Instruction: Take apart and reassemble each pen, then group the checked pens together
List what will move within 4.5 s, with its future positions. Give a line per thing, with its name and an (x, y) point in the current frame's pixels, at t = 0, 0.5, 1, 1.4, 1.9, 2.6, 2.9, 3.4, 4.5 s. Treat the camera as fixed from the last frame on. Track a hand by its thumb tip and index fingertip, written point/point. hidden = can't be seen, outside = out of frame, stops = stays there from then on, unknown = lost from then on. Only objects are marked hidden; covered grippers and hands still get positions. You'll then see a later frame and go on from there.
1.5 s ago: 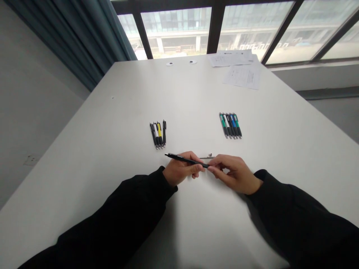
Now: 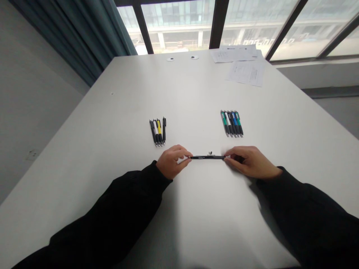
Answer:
left hand: (190, 159)/(193, 157) (189, 159)/(191, 157) (188, 159)/(190, 159) (187, 159)/(189, 158) (187, 159)/(189, 159) (187, 159)/(189, 159) (186, 158)/(189, 158) (186, 158)/(189, 158) (193, 155)/(194, 170)

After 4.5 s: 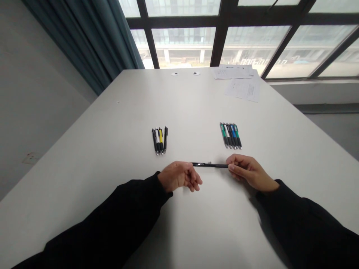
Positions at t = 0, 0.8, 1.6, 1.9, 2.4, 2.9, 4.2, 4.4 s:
black click pen barrel: (209, 165) (184, 168) (178, 179) (193, 194) (202, 201) (203, 211) (204, 203) (204, 203)
thin ink refill: hidden (207, 166) (215, 163) (219, 161) (222, 162) (225, 173) hidden hidden
left hand: (193, 164)/(193, 180) (194, 162)/(199, 177) (194, 172)/(193, 172) (204, 186)/(211, 186) (211, 196)/(200, 187) (214, 214)/(213, 202) (219, 209)/(213, 194) (219, 209)/(213, 194)
right hand: (229, 166)/(229, 169) (219, 175)/(218, 168) (226, 166)/(228, 167) (235, 162)/(234, 160) (236, 155)/(236, 156) (232, 154)/(233, 158) (216, 178)/(221, 183) (216, 178)/(220, 183)

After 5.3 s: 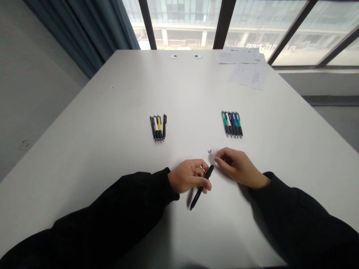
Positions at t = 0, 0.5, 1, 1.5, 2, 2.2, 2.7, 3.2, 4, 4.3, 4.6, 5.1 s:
silver pen tip cone: (210, 152) (210, 152) (210, 152) (210, 152) (210, 152) (208, 150) (214, 153) (213, 158) (213, 159) (213, 160) (212, 161) (212, 163)
small pen spring: (214, 158) (220, 164) (219, 165) (219, 168) (209, 159) (205, 155) (212, 158) hidden hidden hidden hidden hidden
left hand: (217, 187)/(208, 175) (213, 171)/(210, 177) (215, 173)/(209, 178) (215, 174)/(210, 178) (215, 175)/(210, 174) (213, 171)/(207, 170) (216, 180)/(212, 172) (215, 179)/(210, 173) (217, 181)/(210, 175) stops
right hand: (216, 160)/(217, 162) (224, 162)/(223, 161) (224, 162)/(222, 160) (223, 165)/(220, 164) (215, 159)/(210, 147) (207, 154)/(204, 151) (215, 154)/(212, 147) (213, 163)/(210, 157) (213, 164)/(211, 161) (213, 164)/(207, 157) (213, 158)/(210, 156) (211, 161)/(211, 153)

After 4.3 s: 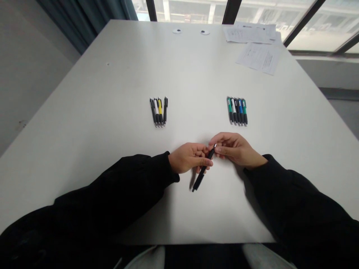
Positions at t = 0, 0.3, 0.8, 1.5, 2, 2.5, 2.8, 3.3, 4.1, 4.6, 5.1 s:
black click pen barrel: (204, 168) (204, 169) (205, 170) (199, 141) (213, 151) (212, 151) (199, 131) (217, 119) (227, 108) stops
silver pen tip cone: (215, 145) (215, 147) (214, 148) (184, 129) (204, 174) (205, 175) (201, 154) hidden hidden hidden hidden
left hand: (217, 165)/(210, 160) (217, 166)/(211, 160) (217, 167)/(210, 162) (203, 136)/(196, 136) (217, 165)/(212, 158) (218, 166)/(210, 159) (210, 144)/(198, 141) (209, 140)/(198, 137) (207, 140)/(198, 143) unknown
right hand: (215, 149)/(209, 142) (216, 143)/(212, 141) (214, 146)/(214, 139) (215, 154)/(212, 145) (219, 134)/(221, 128) (217, 137)/(216, 127) (203, 160)/(210, 162) (220, 135)/(221, 141) (226, 123)/(228, 128) (226, 122)/(228, 129) (225, 124)/(228, 133)

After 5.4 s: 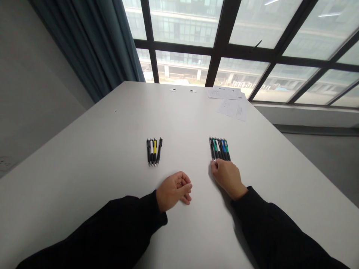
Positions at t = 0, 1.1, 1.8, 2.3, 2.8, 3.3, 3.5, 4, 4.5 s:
black click pen: (159, 150) (162, 152) (193, 168) (194, 168) (193, 167) (194, 168) (194, 169) (195, 168) (196, 172)
left hand: (196, 184)/(189, 184) (163, 159)/(159, 160) (179, 172)/(178, 174) (179, 170)/(179, 169) (176, 165)/(175, 172) (176, 164)/(173, 177) (176, 165)/(172, 180) (179, 169)/(177, 172) (184, 180)/(178, 177)
right hand: (213, 161)/(217, 169) (209, 168)/(215, 177) (207, 170)/(208, 168) (208, 170)/(209, 169) (210, 165)/(213, 175) (211, 165)/(216, 179) (211, 164)/(216, 179) (213, 165)/(217, 176) (213, 168)/(215, 169)

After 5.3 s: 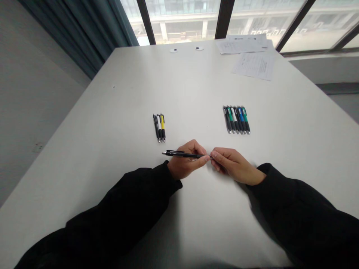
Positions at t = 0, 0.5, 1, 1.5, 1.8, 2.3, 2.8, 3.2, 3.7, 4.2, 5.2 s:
black click pen: (186, 155) (187, 157) (188, 156) (186, 152) (186, 152) (187, 149) (183, 153) (181, 151) (180, 149) (182, 150) (177, 150)
silver pen tip cone: hidden (211, 153) (211, 154) (209, 153) (208, 154) (210, 154) (211, 160) (209, 157) (216, 151) (210, 139) (210, 139)
small pen spring: hidden hidden hidden hidden hidden hidden hidden (205, 155) (206, 152) (206, 158) (212, 144)
left hand: (210, 158)/(202, 156) (208, 154)/(203, 163) (209, 155)/(204, 158) (209, 153)/(207, 158) (206, 151)/(206, 157) (208, 153)/(207, 154) (204, 152)/(201, 161) (202, 155)/(201, 152) (199, 151)/(198, 149) (204, 156)/(202, 152) (201, 156)/(196, 152)
right hand: (212, 152)/(217, 167) (210, 155)/(209, 156) (213, 151)/(211, 155) (211, 150)/(211, 156) (209, 155)/(209, 150) (212, 153)/(210, 156) (211, 164)/(214, 160) (212, 161)/(212, 156) (218, 155)/(212, 151) (210, 162)/(209, 163) (215, 146)/(210, 142)

